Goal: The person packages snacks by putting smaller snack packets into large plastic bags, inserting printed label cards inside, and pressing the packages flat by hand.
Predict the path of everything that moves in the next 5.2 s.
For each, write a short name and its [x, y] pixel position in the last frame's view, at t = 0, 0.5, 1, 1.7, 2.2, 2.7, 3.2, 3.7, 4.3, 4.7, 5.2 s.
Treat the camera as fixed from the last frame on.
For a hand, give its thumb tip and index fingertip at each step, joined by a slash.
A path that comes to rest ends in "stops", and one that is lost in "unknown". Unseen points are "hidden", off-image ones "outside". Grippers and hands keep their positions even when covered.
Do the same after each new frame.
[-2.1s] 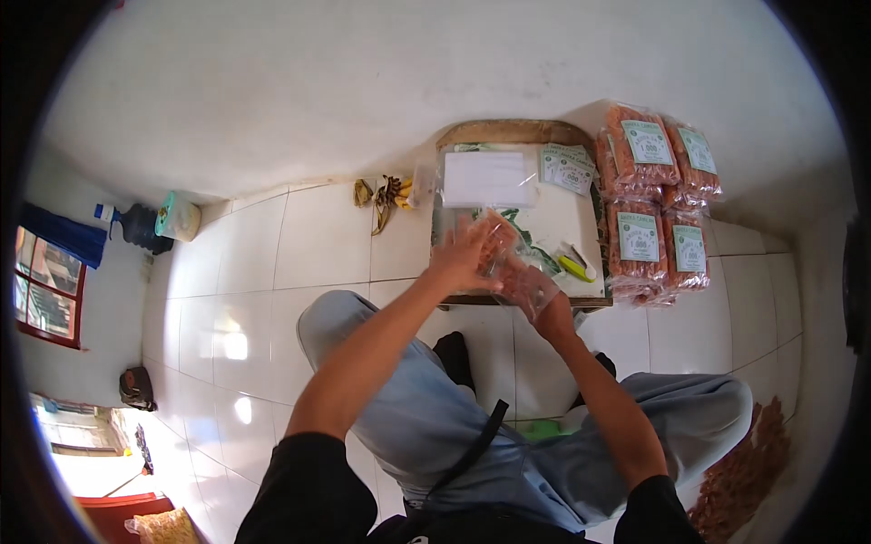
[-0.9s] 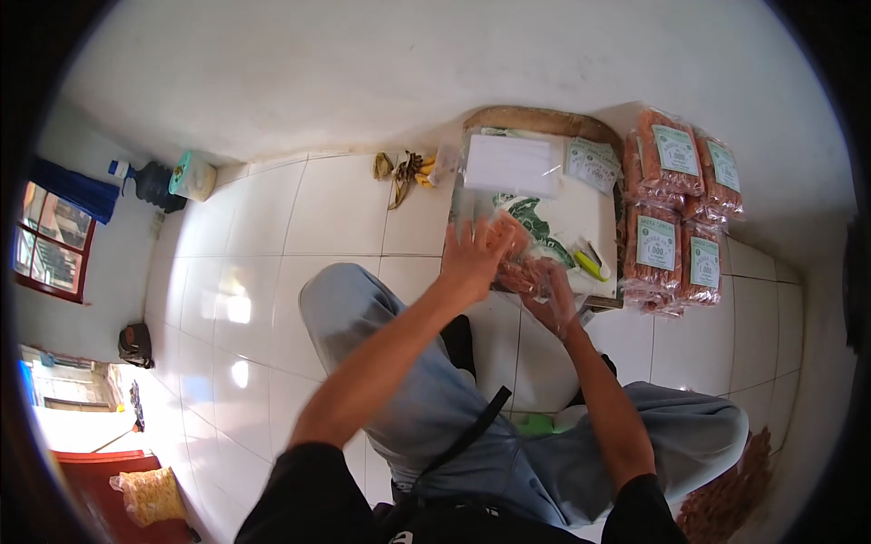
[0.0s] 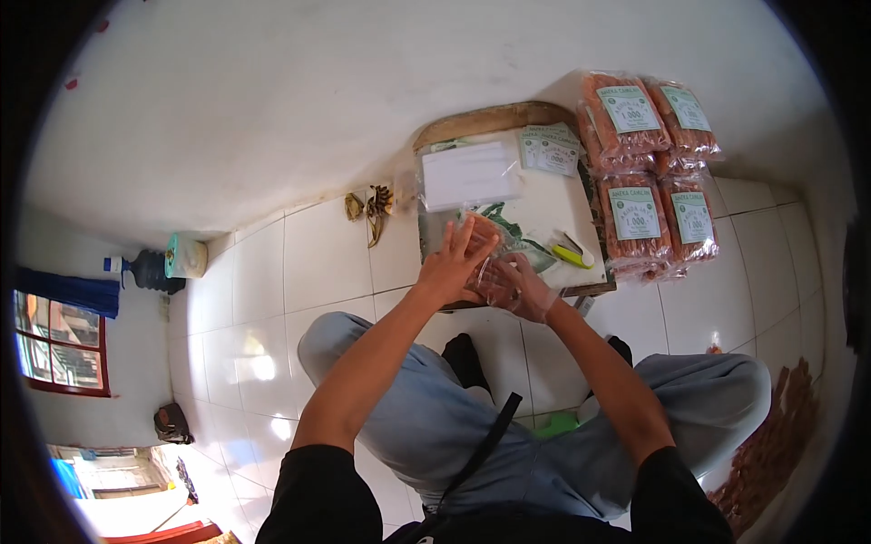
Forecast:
small orange snack packets: [713, 350] [713, 350] [713, 350] [713, 350] [713, 350] [713, 350] [713, 350] [721, 355] [665, 340] [662, 342] [653, 345]
left hand: [473, 299]/[498, 239] [478, 304]/[498, 236] [483, 246]/[459, 217] [493, 252]/[445, 231] [493, 251]/[446, 229] [494, 253]/[451, 229] [483, 252]/[444, 226] unknown
right hand: [496, 294]/[492, 259] [503, 304]/[494, 265] [506, 302]/[505, 266] [493, 302]/[489, 266] [498, 282]/[488, 269] [562, 328]/[550, 322] [705, 379]/[716, 380] [711, 356]/[721, 357] [660, 350]/[669, 329] [661, 314]/[677, 301] [659, 323]/[646, 332]

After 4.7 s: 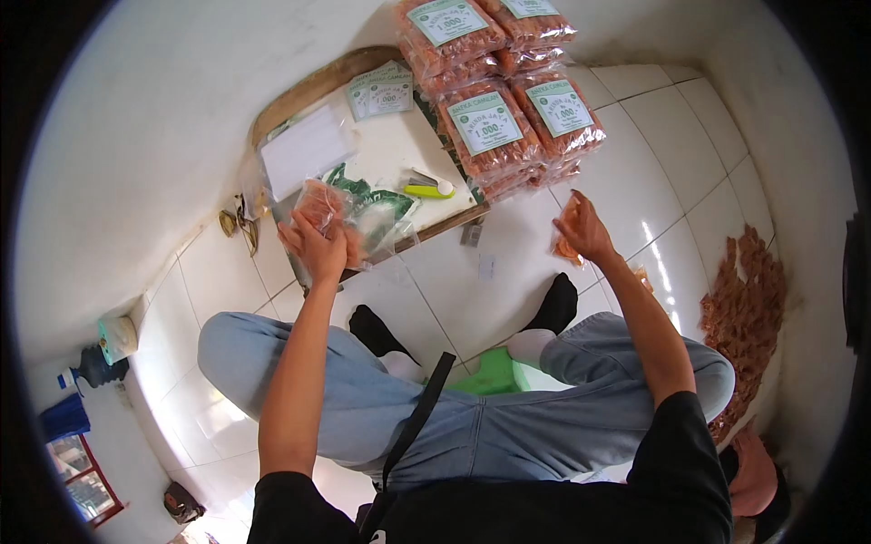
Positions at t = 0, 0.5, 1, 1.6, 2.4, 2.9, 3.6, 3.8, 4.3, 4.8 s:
small orange snack packets: [566, 249] [563, 253] [533, 245] [535, 252] [491, 254] [374, 267] [342, 248] [341, 244] [345, 241] hidden
right hand: [557, 219]/[573, 201] [566, 229]/[554, 242] [531, 254]/[550, 220] [538, 257]/[555, 219] [502, 243]/[503, 236] [404, 271]/[400, 225] [370, 243]/[358, 222] [367, 241]/[360, 218] [365, 240]/[352, 211] [357, 243]/[342, 218]

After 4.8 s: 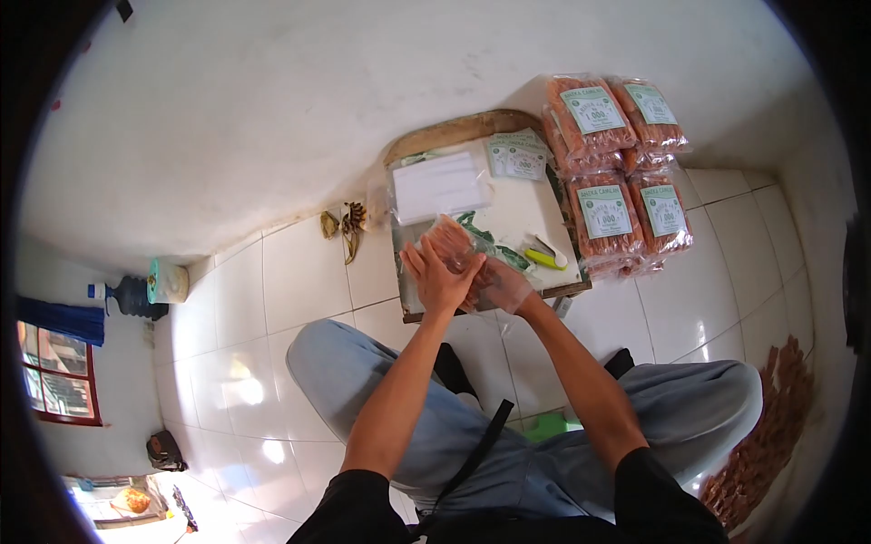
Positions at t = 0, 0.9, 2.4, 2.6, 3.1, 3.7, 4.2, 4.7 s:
small orange snack packets: [688, 377] [688, 377] [688, 377] [688, 377] [689, 377] [663, 368] [607, 323] [607, 323]
small orange snack packets: hidden hidden hidden [695, 411] [688, 384] [678, 351] [651, 310] [635, 311]
right hand: [480, 287]/[471, 260] [492, 287]/[486, 259] [581, 328]/[573, 323] [681, 331]/[681, 330] [681, 383]/[696, 371] [661, 358]/[671, 359] [652, 312]/[639, 309] [629, 309]/[630, 308]

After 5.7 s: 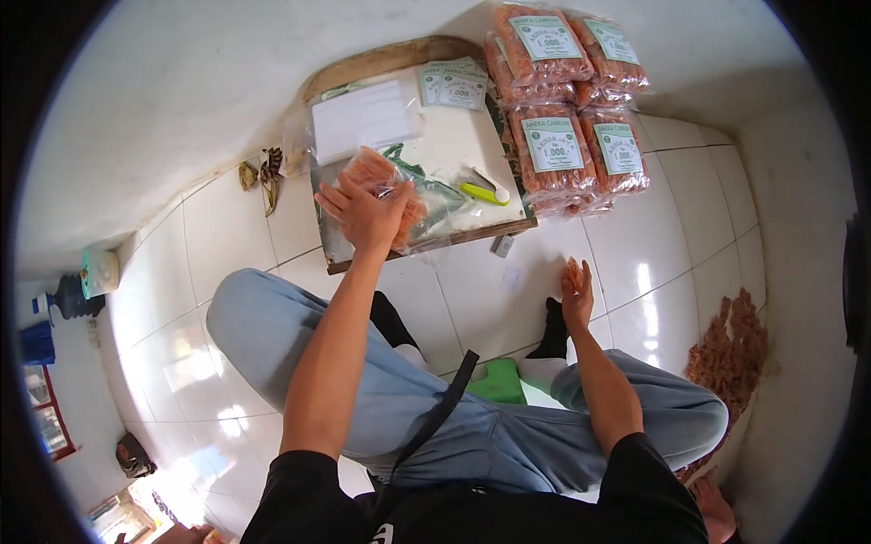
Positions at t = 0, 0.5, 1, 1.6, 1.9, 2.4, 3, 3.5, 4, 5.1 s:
small orange snack packets: [568, 276] [569, 285] [567, 284] [563, 282] [536, 246] [445, 221] [430, 210] [436, 202] [430, 196] hidden
small orange snack packets: [572, 271] [575, 280] [574, 279] [567, 278] [537, 241] [443, 219] [428, 207] [439, 196] [438, 188] hidden
right hand: [567, 278]/[581, 264] [566, 281]/[574, 266] [562, 285]/[578, 265] [557, 286]/[574, 269] [535, 256]/[544, 231] [450, 244]/[457, 231] [436, 223]/[446, 201] [451, 206]/[454, 187] [437, 205]/[447, 178] [449, 190]/[445, 181]

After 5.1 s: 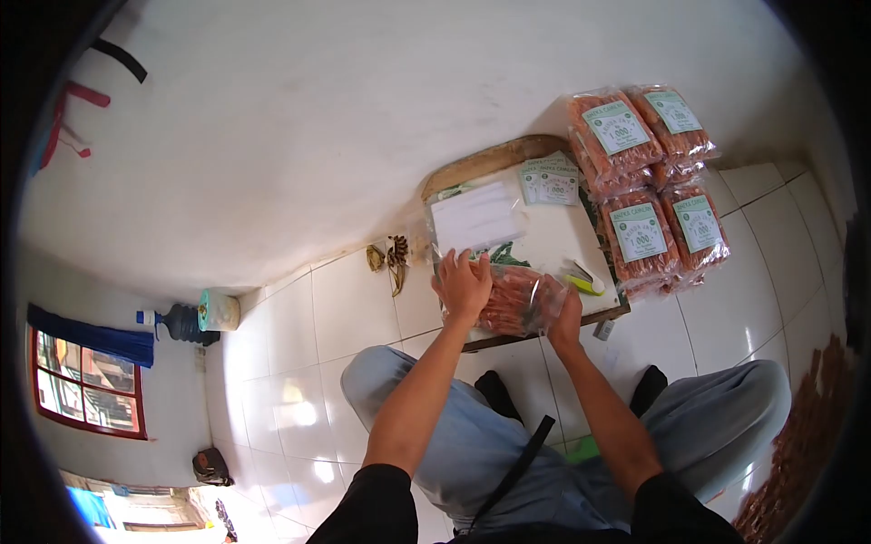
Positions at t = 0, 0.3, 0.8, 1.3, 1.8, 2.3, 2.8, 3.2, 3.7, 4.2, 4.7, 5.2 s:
large clear plastic bag of snacks: [504, 298] [500, 297] [506, 295] [506, 298] [536, 304] [547, 301] [547, 301] [537, 304] [529, 304] [512, 304] [506, 295] [515, 297]
small orange snack packets: hidden hidden hidden hidden hidden [664, 471] [664, 471] [669, 432] [660, 316] stops
small orange snack packets: hidden hidden hidden hidden hidden [715, 489] [669, 493] [690, 446] [703, 350] [666, 349] [602, 291] [561, 293]
left hand: [484, 260]/[466, 252] [501, 268]/[475, 254] [525, 285]/[515, 258] [536, 287]/[531, 260] [538, 276]/[526, 253] [553, 273]/[523, 242] [557, 259]/[526, 241] [528, 267]/[508, 252] [516, 282]/[491, 263] [502, 301]/[492, 273] [493, 318]/[493, 275] [495, 344]/[483, 286]
right hand: [550, 285]/[547, 276] [539, 283]/[529, 275] [542, 285]/[543, 279] [534, 285]/[528, 278] [586, 300]/[579, 298] [735, 467]/[744, 475] [658, 483]/[660, 483] [685, 424]/[695, 443] [703, 374]/[716, 355] [661, 350]/[668, 353] [618, 292]/[615, 296] [561, 283]/[569, 277]

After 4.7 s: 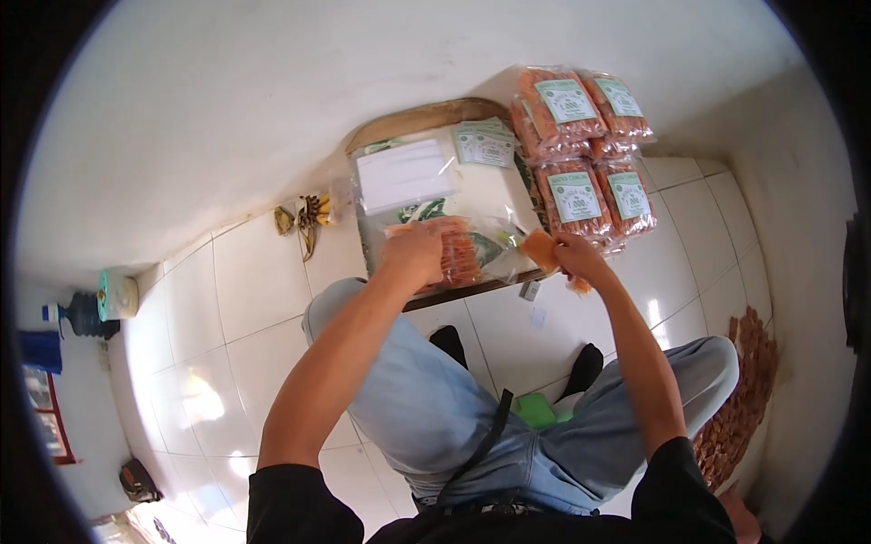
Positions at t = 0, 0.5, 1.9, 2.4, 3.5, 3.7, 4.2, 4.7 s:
small orange snack packets: [540, 249] [497, 251] [487, 255] stops
green and white printed label card: [485, 146] [485, 146] [485, 146] [485, 146] [485, 146] [485, 146] [481, 146] [482, 168]
left hand: [435, 273]/[432, 229] [438, 301]/[421, 241] [441, 292]/[391, 240] [447, 264]/[452, 235] [454, 269]/[453, 232] [469, 289]/[449, 230] [470, 293]/[450, 229] [473, 296]/[440, 230]
right hand: [557, 249]/[553, 255] [500, 240]/[503, 237] [475, 253]/[473, 254] [470, 270]/[478, 255] [470, 262]/[459, 261] [480, 251]/[479, 266] [500, 155]/[499, 137] [497, 151]/[497, 144]

